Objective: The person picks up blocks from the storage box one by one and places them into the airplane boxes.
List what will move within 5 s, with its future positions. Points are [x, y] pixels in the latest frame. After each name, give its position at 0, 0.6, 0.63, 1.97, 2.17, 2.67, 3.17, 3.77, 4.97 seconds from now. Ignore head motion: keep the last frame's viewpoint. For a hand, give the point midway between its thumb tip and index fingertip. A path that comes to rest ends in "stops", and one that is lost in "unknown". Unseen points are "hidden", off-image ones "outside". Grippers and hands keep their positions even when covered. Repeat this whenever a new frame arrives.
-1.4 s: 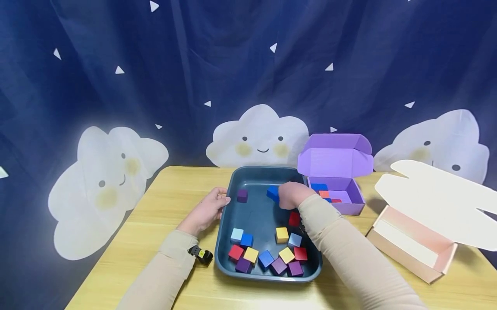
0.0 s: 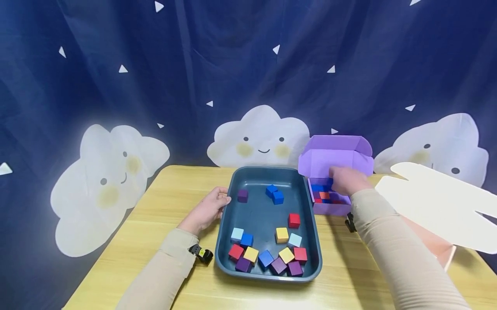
purple block: [242, 196] [242, 196] [242, 196] [242, 196] [242, 196] [242, 196] [242, 196] hidden [275, 185]
right hand: [334, 184] [333, 188] [334, 188] [333, 196] [333, 197] [313, 186] [255, 192] [236, 204] [274, 189]

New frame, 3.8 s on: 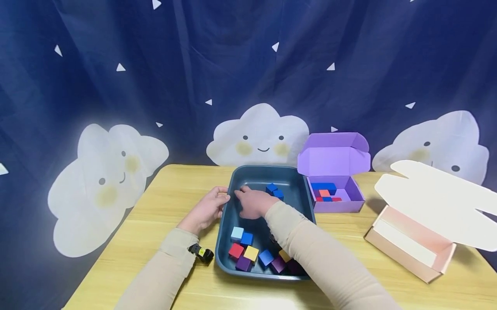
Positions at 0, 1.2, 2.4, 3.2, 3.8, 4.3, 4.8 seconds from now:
purple block: hidden [274, 184] [334, 190] stops
right hand: [235, 203] [274, 188] [333, 192] [332, 190] [334, 192] [331, 188] [280, 186]

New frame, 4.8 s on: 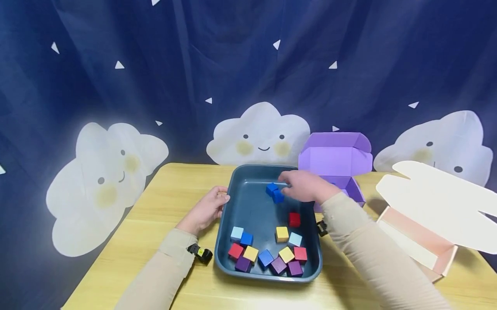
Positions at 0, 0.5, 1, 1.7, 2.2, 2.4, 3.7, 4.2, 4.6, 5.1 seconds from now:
blue block: [278, 196] [275, 199] [271, 202] [328, 178] [340, 182] [340, 183] hidden [341, 186] stops
right hand: [280, 187] [272, 193] [269, 197] [325, 176] [341, 181] [342, 181] [337, 189] [295, 179] [237, 226] [236, 244]

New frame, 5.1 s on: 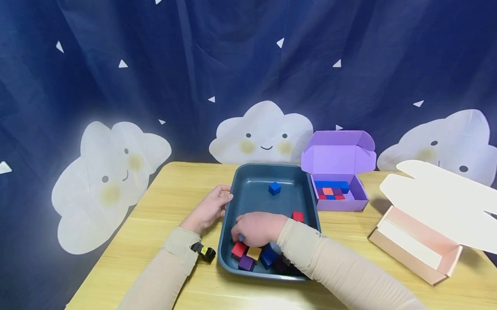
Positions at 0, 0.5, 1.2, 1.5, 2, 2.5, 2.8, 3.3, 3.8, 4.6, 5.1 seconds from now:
light blue block: [241, 237] [263, 207] [342, 187] [347, 191] stops
yellow block: [254, 253] [254, 253] [254, 253] [254, 253] [254, 253] [254, 253] [254, 253] [254, 253] [254, 253] [268, 221] [339, 195]
right hand: [239, 243] [259, 207] [340, 187] [345, 189] [343, 190] [344, 190] [330, 187] [282, 201] [249, 253] [267, 224] [333, 191]

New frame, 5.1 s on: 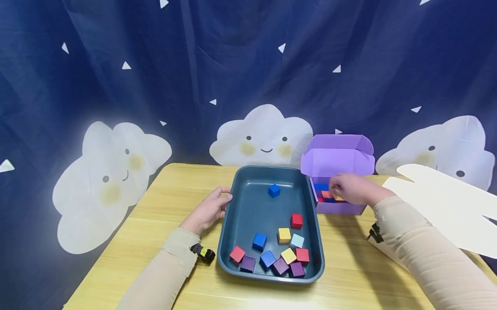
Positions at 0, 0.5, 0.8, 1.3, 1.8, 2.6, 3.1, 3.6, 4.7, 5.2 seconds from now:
yellow block: [338, 197] hidden hidden hidden hidden hidden hidden [349, 188] hidden hidden
purple cardboard box: [338, 174] [338, 174] [338, 174] [338, 174] [338, 174] [342, 165] [339, 155] stops
pale pink cardboard box: [440, 216] [440, 216] [440, 216] [440, 216] [440, 216] [440, 216] [440, 216] hidden [365, 203] [366, 203]
right hand: [332, 193] [346, 195] [346, 196] [344, 196] [331, 199] [325, 189] [340, 190] unknown

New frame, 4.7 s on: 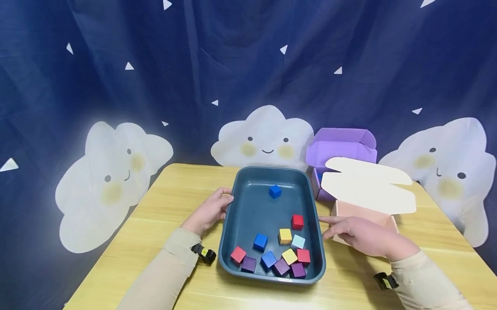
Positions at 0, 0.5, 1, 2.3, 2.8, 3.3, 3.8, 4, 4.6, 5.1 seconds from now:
blue block: [275, 191] [275, 191] [275, 191] [275, 191] [275, 191] [274, 195] [273, 199] [271, 192] [328, 203] [324, 208]
pale pink cardboard box: [367, 203] [367, 204] [357, 204] [348, 202] stops
right hand: [331, 240] [341, 230] [339, 240] [298, 212] [266, 191] [267, 194] [269, 199] [269, 189] [325, 201] [324, 209]

